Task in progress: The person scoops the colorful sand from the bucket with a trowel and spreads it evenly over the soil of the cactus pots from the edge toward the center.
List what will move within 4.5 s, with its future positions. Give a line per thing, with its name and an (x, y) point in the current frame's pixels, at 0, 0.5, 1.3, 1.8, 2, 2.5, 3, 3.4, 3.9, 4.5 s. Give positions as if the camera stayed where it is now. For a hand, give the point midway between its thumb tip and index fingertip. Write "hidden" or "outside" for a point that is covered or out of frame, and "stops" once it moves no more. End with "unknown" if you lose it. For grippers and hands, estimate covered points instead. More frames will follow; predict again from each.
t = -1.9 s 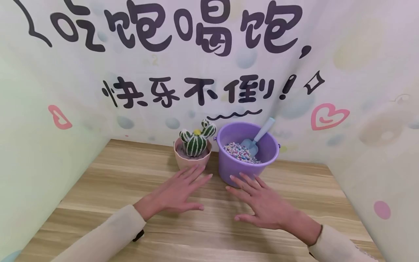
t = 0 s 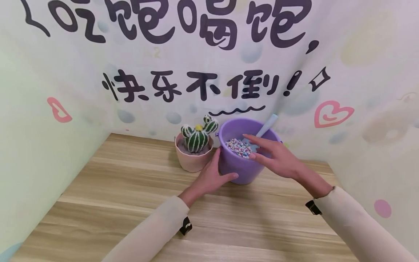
right hand: (246, 146) (254, 131) (272, 119) (272, 119) (272, 119) (269, 118) (267, 117) (266, 118) (268, 123) (267, 124)

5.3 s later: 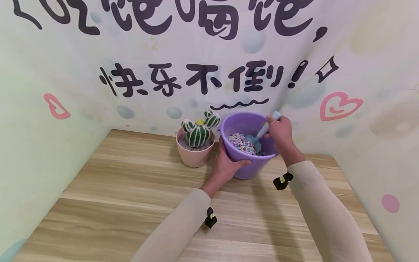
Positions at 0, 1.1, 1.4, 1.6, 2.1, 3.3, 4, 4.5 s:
light blue trowel: (258, 136) (254, 137) (255, 136) (255, 135) (255, 131) (270, 126) (279, 131) (280, 135)
right hand: (268, 117) (263, 118) (264, 118) (267, 118) (270, 116) (289, 112) (302, 118) (305, 124)

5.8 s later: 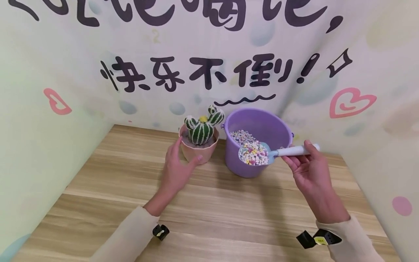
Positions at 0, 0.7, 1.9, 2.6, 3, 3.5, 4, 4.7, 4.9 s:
light blue trowel: (276, 153) (269, 161) (248, 167) (247, 165) (247, 166) (248, 165) stops
cactus in a pink pot: (200, 140) (200, 140) (201, 143) (203, 151) (203, 157) (203, 161) stops
left hand: (191, 146) (188, 139) (192, 140) (196, 147) (195, 152) (193, 155) (193, 158) stops
right hand: (304, 143) (297, 153) (275, 156) (273, 155) (273, 156) stops

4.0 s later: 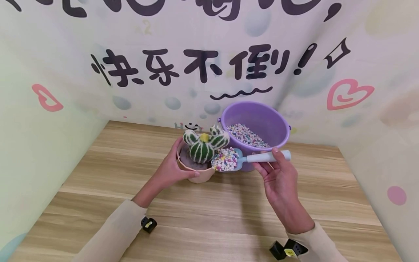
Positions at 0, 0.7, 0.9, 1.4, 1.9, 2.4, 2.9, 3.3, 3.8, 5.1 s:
right hand: (272, 148) (273, 148) (273, 148) (273, 147) (270, 144) (269, 144) (269, 144) (269, 143) (269, 142) (264, 140)

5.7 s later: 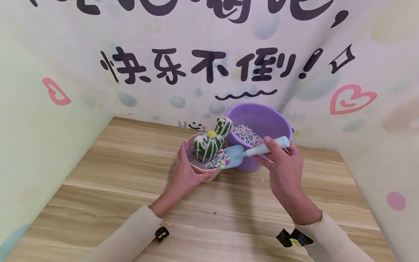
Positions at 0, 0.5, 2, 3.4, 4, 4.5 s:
light blue trowel: (246, 153) (245, 153) (281, 114) (264, 114) (257, 115) (257, 114)
right hand: (267, 137) (267, 136) (304, 93) (274, 96) (266, 99) (268, 100)

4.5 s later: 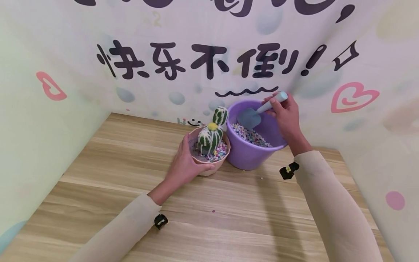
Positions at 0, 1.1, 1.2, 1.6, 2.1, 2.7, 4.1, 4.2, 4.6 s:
light blue trowel: (257, 112) (255, 121) (255, 121) (257, 123) (258, 125) (257, 127) (261, 118) (262, 117) (269, 116)
right hand: (269, 98) (263, 104) (263, 104) (266, 103) (269, 103) (269, 103) (279, 100) (281, 100) (287, 98)

